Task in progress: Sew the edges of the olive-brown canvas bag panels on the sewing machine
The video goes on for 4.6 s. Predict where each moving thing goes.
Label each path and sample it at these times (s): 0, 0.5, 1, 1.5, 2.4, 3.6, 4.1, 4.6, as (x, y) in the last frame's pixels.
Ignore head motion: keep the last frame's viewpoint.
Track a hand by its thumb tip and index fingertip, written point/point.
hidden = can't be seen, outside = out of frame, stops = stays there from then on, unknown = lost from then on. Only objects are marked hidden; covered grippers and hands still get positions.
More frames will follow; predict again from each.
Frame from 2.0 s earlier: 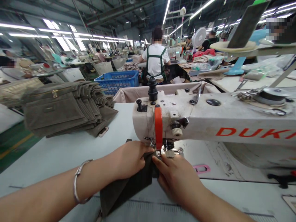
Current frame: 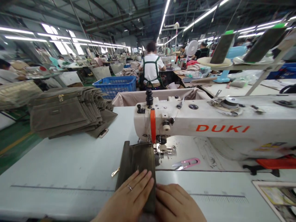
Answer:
olive-brown canvas bag panel: (138, 170) (137, 165) (138, 164) (137, 166) (138, 157) stops
left hand: (139, 202)/(156, 183) (136, 194)/(154, 177) (147, 193)/(153, 195) (144, 202)/(155, 197) (130, 180)/(149, 167) (149, 184)/(155, 183) (149, 184)/(156, 188) (148, 183)/(156, 187)
right hand: (157, 201)/(153, 202) (156, 200)/(151, 200) (165, 204)/(158, 206) (159, 207)/(155, 204) (150, 182)/(149, 162) (159, 194)/(155, 190) (158, 196)/(153, 190) (159, 192)/(152, 185)

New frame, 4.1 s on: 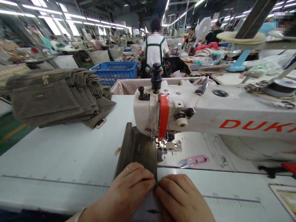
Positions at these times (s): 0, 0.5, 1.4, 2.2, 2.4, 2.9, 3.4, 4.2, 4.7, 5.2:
olive-brown canvas bag panel: (138, 154) (137, 152) (134, 129) (126, 129) (135, 171) (127, 161) (127, 152) (129, 130) (127, 139) (127, 134)
left hand: (151, 185)/(159, 190) (149, 183)/(158, 187) (151, 148)/(155, 149) (149, 144)/(153, 147) (147, 154)/(153, 153) (151, 194)/(159, 162) (150, 176)/(156, 162) (143, 151)/(151, 145) (153, 156)/(155, 153) (154, 147)/(155, 147)
right hand: (161, 200)/(154, 191) (162, 194)/(154, 184) (161, 161)/(154, 150) (161, 157)/(155, 151) (163, 160)/(154, 156) (168, 166)/(160, 168) (168, 160)/(154, 154) (168, 149)/(165, 149) (161, 157)/(155, 155) (161, 150)/(155, 149)

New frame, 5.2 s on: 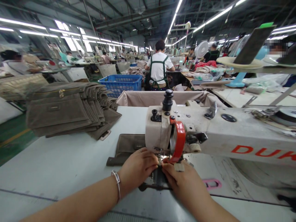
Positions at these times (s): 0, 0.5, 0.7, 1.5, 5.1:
olive-brown canvas bag panel: (56, 109) (56, 109) (56, 109) (56, 109) (84, 212)
left hand: (159, 165)/(161, 165) (159, 162)/(161, 162) (159, 161)/(160, 161) (158, 164)/(160, 164) (99, 199)/(100, 187)

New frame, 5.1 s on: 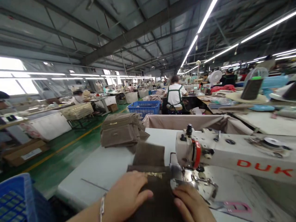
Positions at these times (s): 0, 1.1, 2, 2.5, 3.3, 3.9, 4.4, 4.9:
olive-brown canvas bag panel: (150, 185) outside (165, 182) (165, 175) (165, 172) stops
left hand: (149, 189)/(148, 182) (181, 208)/(176, 204) (180, 166)/(177, 165) unknown

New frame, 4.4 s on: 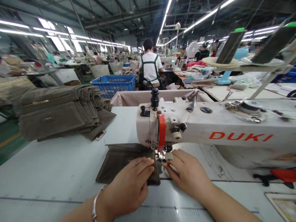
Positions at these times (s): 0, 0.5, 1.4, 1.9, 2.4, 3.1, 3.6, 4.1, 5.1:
olive-brown canvas bag panel: (126, 163) (125, 162) (129, 152) (129, 153) (128, 152) stops
left hand: (147, 179)/(157, 169) (152, 176)/(160, 169) (151, 173)/(156, 172) (153, 171)/(158, 171) (152, 171)/(158, 171) (153, 171)/(158, 174) (153, 171)/(157, 174) (154, 172)/(157, 169) (154, 170)/(158, 171)
right hand: (168, 165)/(167, 166) (161, 189)/(154, 189) (165, 180)/(155, 178) (166, 181)/(157, 180) (167, 180)/(157, 177) (168, 181)/(159, 180) (169, 175)/(161, 176) (165, 172)/(158, 171) (161, 176)/(156, 178)

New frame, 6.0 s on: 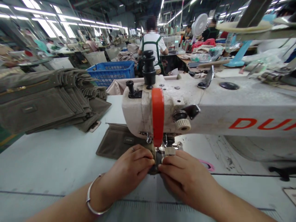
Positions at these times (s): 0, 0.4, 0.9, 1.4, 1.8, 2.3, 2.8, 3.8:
olive-brown canvas bag panel: (123, 142) (123, 142) (122, 132) (122, 128) (118, 136) (118, 188) (128, 191) (133, 180)
left hand: (152, 164)/(157, 165) (147, 166)/(155, 166) (150, 154)/(154, 156) (149, 143)/(151, 144) (144, 146)/(154, 145) (142, 155)/(153, 158) (148, 158)/(154, 161) (107, 169)/(127, 213)
right hand: (164, 172)/(156, 171) (166, 174)/(150, 166) (163, 166)/(152, 155) (160, 161)/(153, 150) (161, 162)/(152, 152) (162, 171)/(150, 157) (165, 171)/(152, 158) (156, 168)/(152, 166)

